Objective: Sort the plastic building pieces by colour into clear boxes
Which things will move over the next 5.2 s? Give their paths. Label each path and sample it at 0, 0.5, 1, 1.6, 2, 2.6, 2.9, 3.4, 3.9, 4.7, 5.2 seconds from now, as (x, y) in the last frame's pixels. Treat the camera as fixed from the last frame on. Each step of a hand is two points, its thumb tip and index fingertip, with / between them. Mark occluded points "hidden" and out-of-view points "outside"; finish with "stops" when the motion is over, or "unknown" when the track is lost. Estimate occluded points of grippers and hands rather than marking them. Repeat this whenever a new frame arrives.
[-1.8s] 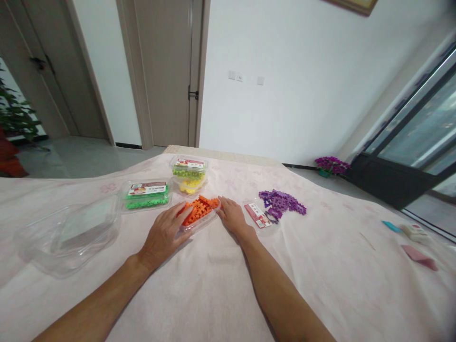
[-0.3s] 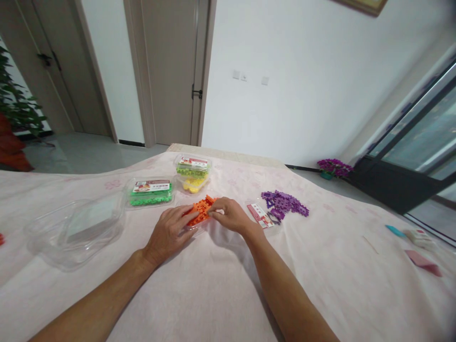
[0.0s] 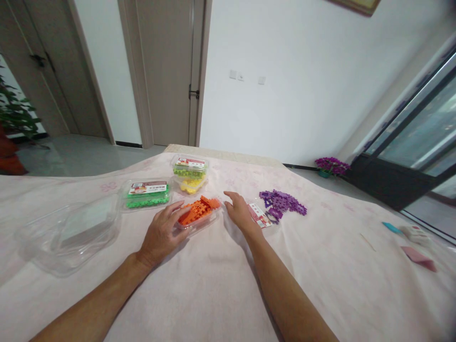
clear box of orange pieces: (199, 214) (194, 214) (194, 217) (194, 217) (195, 218) (191, 219) (190, 221) (198, 218) (194, 220) (194, 219) (199, 217)
orange gear piece: hidden (215, 204) (226, 192) (204, 206) (211, 199) (188, 217) (187, 218) (191, 216) stops
orange gear piece: hidden hidden hidden hidden hidden hidden hidden (208, 206) (198, 210) (204, 205) (205, 204)
left hand: (190, 226)/(191, 208) (189, 224)/(182, 203) (192, 229)/(186, 205) (191, 229)/(187, 207) (192, 229)/(188, 208) (192, 229)/(185, 203) (193, 230)/(189, 208) (192, 231)/(190, 210) stops
right hand: (228, 202)/(223, 193) (215, 209)/(212, 205) (235, 189)/(230, 188) (210, 212)/(209, 220) (217, 196)/(213, 199) (196, 217)/(194, 210) (191, 224)/(192, 212) (215, 205)/(214, 203) (203, 217)/(199, 215) (210, 218)/(201, 219) (219, 203)/(211, 200)

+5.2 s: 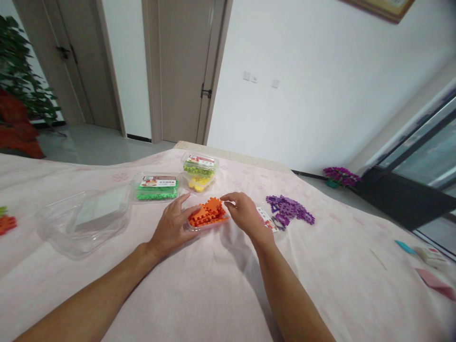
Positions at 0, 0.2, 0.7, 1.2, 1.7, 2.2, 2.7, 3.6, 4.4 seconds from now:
clear box of orange pieces: (207, 216) (210, 216) (207, 217) (206, 218) (199, 222) (199, 222) (215, 213) stops
orange gear piece: (199, 214) (198, 213) (197, 212) (196, 210) (188, 190) (203, 208) stops
orange gear piece: (214, 203) (214, 204) (215, 200) (212, 200) (200, 207) (216, 202) (227, 208) (219, 209) (219, 207)
left hand: (199, 229)/(200, 209) (204, 237)/(210, 218) (194, 214)/(196, 209) (200, 213)/(199, 212) (183, 191)/(183, 188) (207, 210)/(210, 202) (212, 227)/(216, 223) (213, 225)/(214, 223) (210, 225)/(215, 218)
right hand: (228, 204)/(219, 200) (225, 208)/(215, 201) (221, 201)/(217, 199) (221, 205)/(215, 203) (214, 214)/(205, 209) (221, 198)/(217, 198) (231, 203)/(227, 204) (229, 215)/(224, 216) (225, 206)/(223, 205)

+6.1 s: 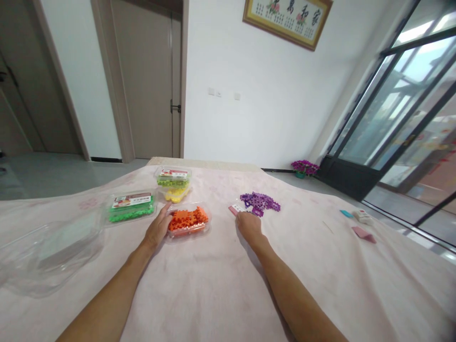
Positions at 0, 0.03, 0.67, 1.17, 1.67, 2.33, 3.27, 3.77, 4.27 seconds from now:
clear lid with red and white label: (239, 210) (238, 209) (237, 218) (237, 217) (221, 215) (190, 210) (190, 215) stops
right hand: (239, 217)/(238, 220) (238, 217)/(238, 219) (244, 221)/(251, 213) (251, 219)/(250, 217) unknown

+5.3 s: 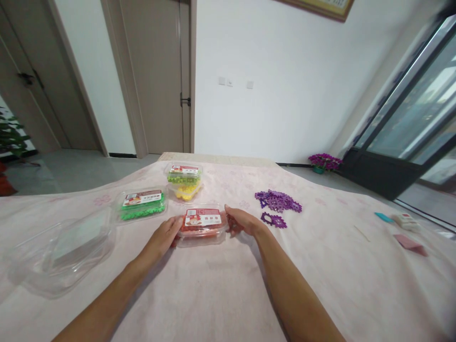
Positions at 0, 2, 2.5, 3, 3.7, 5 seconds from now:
clear box of orange pieces: (202, 230) (226, 186) stops
clear lid with red and white label: (202, 219) (227, 179) stops
clear plastic box: (61, 259) hidden (211, 243) (219, 243) (222, 270) (268, 205)
clear lid with white-backed label: (79, 235) hidden (211, 222) (213, 209) (193, 203) (190, 201)
right hand: (222, 207)/(221, 220) (224, 220)/(222, 212) (236, 213)/(227, 213) (230, 224)/(226, 212) (228, 229)/(225, 223) (282, 206)/(271, 188)

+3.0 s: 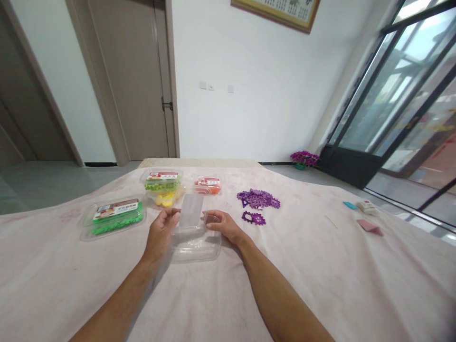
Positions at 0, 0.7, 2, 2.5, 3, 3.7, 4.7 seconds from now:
clear plastic box: (197, 245) (200, 272) (245, 203) (259, 189) (245, 203) (262, 214) (175, 243)
clear lid with white-backed label: (191, 213) (170, 208) (166, 207) (175, 206) (177, 206) (178, 207) (141, 204)
pile of purple pieces: (259, 199) (259, 199) (259, 199) (255, 200) (249, 214) (242, 233) (242, 233)
left hand: (179, 215)/(178, 212) (163, 217)/(163, 221) (172, 222)/(170, 224) (177, 221)/(175, 224) (178, 221)/(177, 224) (179, 222)/(178, 224) (140, 212)/(144, 206)
right hand: (208, 226)/(205, 214) (205, 230)/(204, 225) (258, 203)/(248, 187) (277, 191)/(274, 180) (264, 209)/(252, 196) (279, 220)/(268, 203) (196, 227)/(196, 222)

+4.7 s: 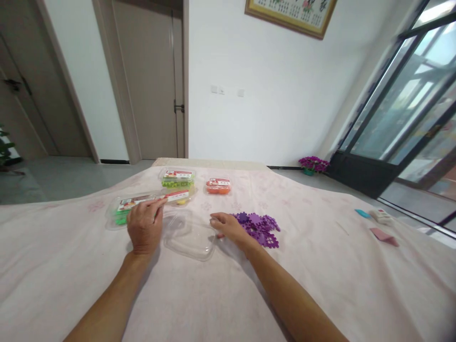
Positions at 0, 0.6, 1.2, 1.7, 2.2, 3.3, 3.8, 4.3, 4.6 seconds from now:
clear plastic box: (191, 237) (191, 239) (193, 241) (192, 238) (203, 234) (208, 233) stops
clear lid with white-backed label: (162, 199) (139, 204) stops
purple gear piece: hidden hidden hidden (257, 220) (254, 219) (207, 229) stops
purple toothed frame piece: hidden hidden hidden hidden hidden hidden (234, 219) (237, 210) (221, 207)
left hand: (161, 207)/(164, 201) (133, 216)/(138, 205) (164, 223)/(172, 214) (173, 232)/(174, 221) (180, 225)/(181, 217) (194, 229)/(191, 214) stops
right hand: (211, 224)/(209, 219) (220, 219)/(214, 216) (234, 210)/(228, 206) (258, 223)/(260, 214) (252, 221)/(253, 217) (234, 212)/(231, 205) (235, 225)/(230, 214) (238, 213)/(238, 207) (223, 214)/(223, 206)

